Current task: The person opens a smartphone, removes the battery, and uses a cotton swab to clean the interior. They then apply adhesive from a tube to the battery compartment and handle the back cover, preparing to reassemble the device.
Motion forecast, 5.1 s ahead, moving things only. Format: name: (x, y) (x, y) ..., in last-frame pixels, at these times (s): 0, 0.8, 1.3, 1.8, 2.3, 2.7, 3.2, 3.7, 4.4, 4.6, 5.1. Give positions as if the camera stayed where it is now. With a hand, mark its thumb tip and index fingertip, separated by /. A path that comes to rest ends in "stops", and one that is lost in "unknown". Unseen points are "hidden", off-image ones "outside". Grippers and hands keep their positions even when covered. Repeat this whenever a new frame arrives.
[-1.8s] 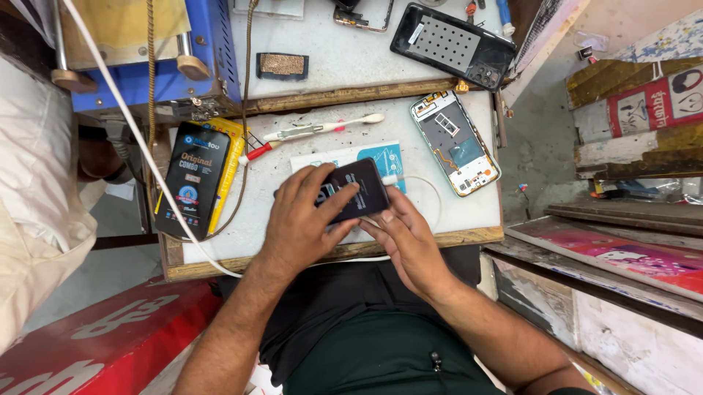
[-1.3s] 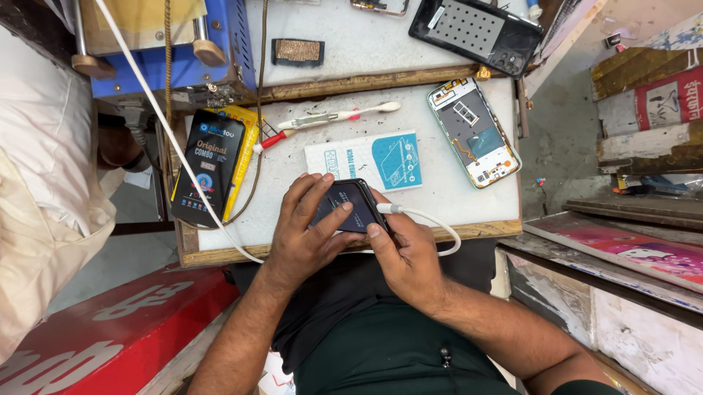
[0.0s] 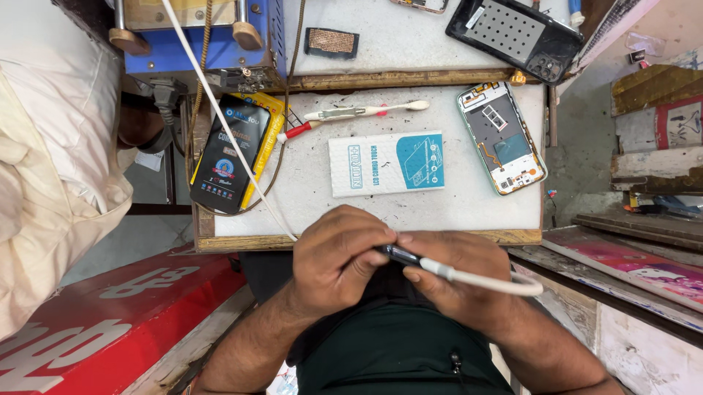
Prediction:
opened black smartphone: (393, 255) (389, 245) (403, 236) (365, 198) (384, 167) (387, 168) (374, 182) (368, 187) stops
white charging cable: (527, 289) (548, 191) (547, 150) (556, 164) (519, 159) (459, 219) (464, 240) (448, 248) (444, 254) (468, 244) (479, 230)
white toothbrush: (373, 110) (373, 110) (373, 110) (373, 110) (373, 110) (373, 110) (373, 110) (373, 110) (373, 110) (388, 122) (385, 108)
metal tweezers: (342, 112) (342, 112) (342, 112) (342, 112) (342, 112) (342, 112) (342, 112) (342, 112) (341, 117) (393, 119) (544, 124)
left hand: (387, 256)/(390, 233) (371, 215)/(376, 194) (403, 248)/(393, 229) (368, 208)/(361, 185) (399, 186)/(403, 170) (388, 201)/(395, 148) (372, 213)/(376, 159) (298, 212)/(280, 196) (336, 130)/(326, 113) (349, 139)/(336, 125) (293, 193)/(291, 184)
right hand: (403, 273)/(406, 235) (426, 239)/(423, 205) (453, 218)/(432, 200) (413, 254)/(401, 230) (519, 177)/(517, 165) (472, 179)/(468, 148) (466, 175)/(465, 161) (450, 197)/(449, 177) (432, 196)/(431, 191) (459, 183)/(457, 176) (520, 121)/(535, 92)

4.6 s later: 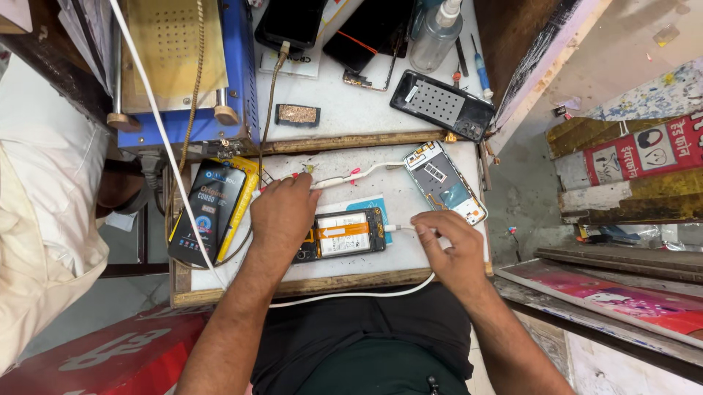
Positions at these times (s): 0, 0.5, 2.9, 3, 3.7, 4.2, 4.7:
black adhesive tube: hidden hidden hidden hidden (353, 318) (327, 285) (222, 307)
small black tube cap: hidden hidden hidden hidden hidden (370, 289) (400, 273)
white charging cable: (428, 280) (431, 264) stops
metal tweezers: (356, 173) (480, 172) hidden hidden hidden hidden hidden
left hand: (319, 192)/(307, 180) (268, 244)/(266, 236) (272, 239)/(273, 233) (284, 243)/(281, 233) (345, 304)/(348, 296) (309, 276)/(311, 270) (194, 296)/(223, 280)
right hand: (419, 225)/(416, 219) (463, 170)/(471, 147) unknown

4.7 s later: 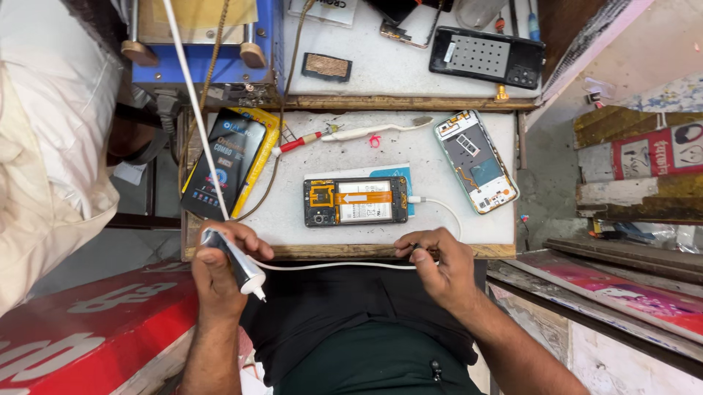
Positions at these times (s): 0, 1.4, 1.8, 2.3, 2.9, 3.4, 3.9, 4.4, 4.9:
black adhesive tube: (235, 263) (335, 144) stops
small black tube cap: (416, 248) (403, 160) stops
left hand: (204, 252)/(234, 239) (305, 172)/(294, 158) (308, 225)/(302, 217) (300, 231)/(300, 227) (294, 232)/(295, 230) (298, 229)/(298, 229) (294, 230)/(295, 227) (293, 230)/(295, 226) (305, 225)/(297, 221)
right hand: (416, 248)/(413, 249) (404, 200)/(402, 174) (345, 251)/(336, 214) (342, 253)/(334, 217) stops

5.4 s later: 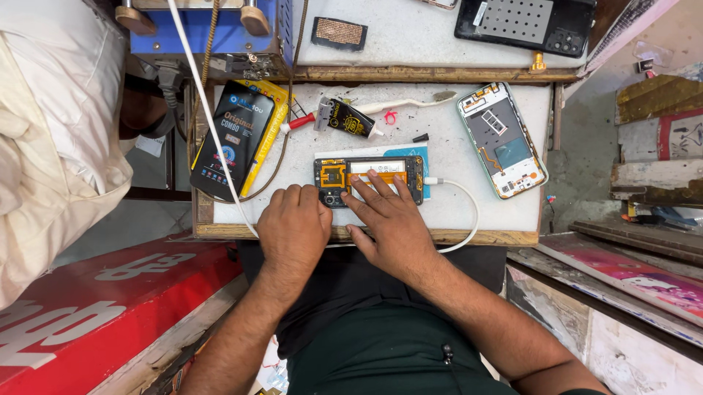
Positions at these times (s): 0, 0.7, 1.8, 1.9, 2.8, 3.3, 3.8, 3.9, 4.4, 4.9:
left hand: (316, 202)/(311, 202) (324, 219)/(316, 212) (314, 204)/(319, 194) (314, 204)/(319, 195) (312, 194)/(313, 192) (314, 193)/(314, 191) (314, 195)/(309, 195) (313, 195)/(307, 197) (301, 190)/(299, 190) (321, 200)/(315, 196)

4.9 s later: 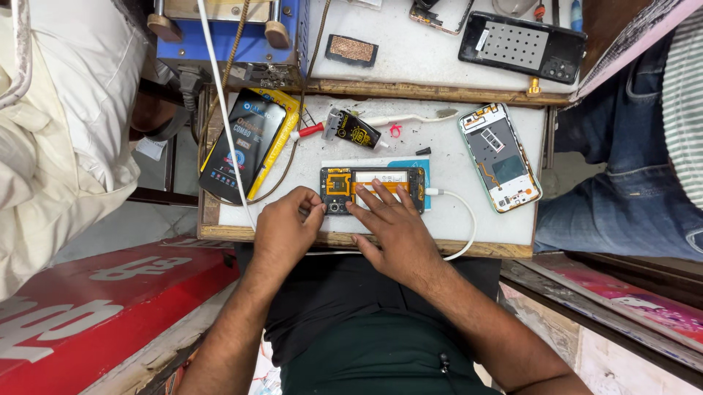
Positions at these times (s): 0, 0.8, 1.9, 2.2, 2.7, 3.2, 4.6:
black adhesive tube: (355, 129) (355, 129) (342, 129) (345, 194) (342, 201) (385, 179) (386, 167)
left hand: (321, 209)/(316, 204) (319, 203)/(316, 206) (315, 119)/(303, 115) (319, 174)/(310, 164) (323, 170)/(323, 188) (360, 176)/(373, 169) (371, 166)/(383, 169)
right hand: (356, 240)/(349, 203) (355, 241)/(350, 206) (402, 233)/(391, 221) (445, 222)/(436, 212) (411, 220)/(413, 201) (398, 223)/(417, 194) (408, 221)/(424, 186)

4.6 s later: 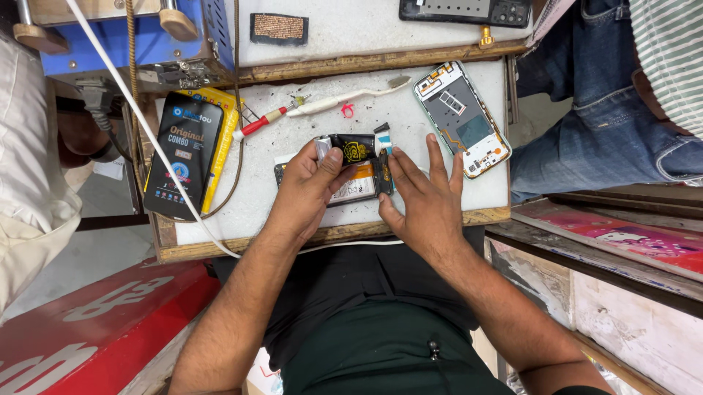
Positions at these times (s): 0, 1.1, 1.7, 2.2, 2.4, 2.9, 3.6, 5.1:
right hand: (385, 199)/(395, 160) (393, 194)/(393, 157) (388, 196)/(392, 158) (388, 195)/(391, 157) (388, 196)/(393, 159) (390, 197)/(394, 159) (393, 203)/(389, 196) (389, 200)/(393, 186)

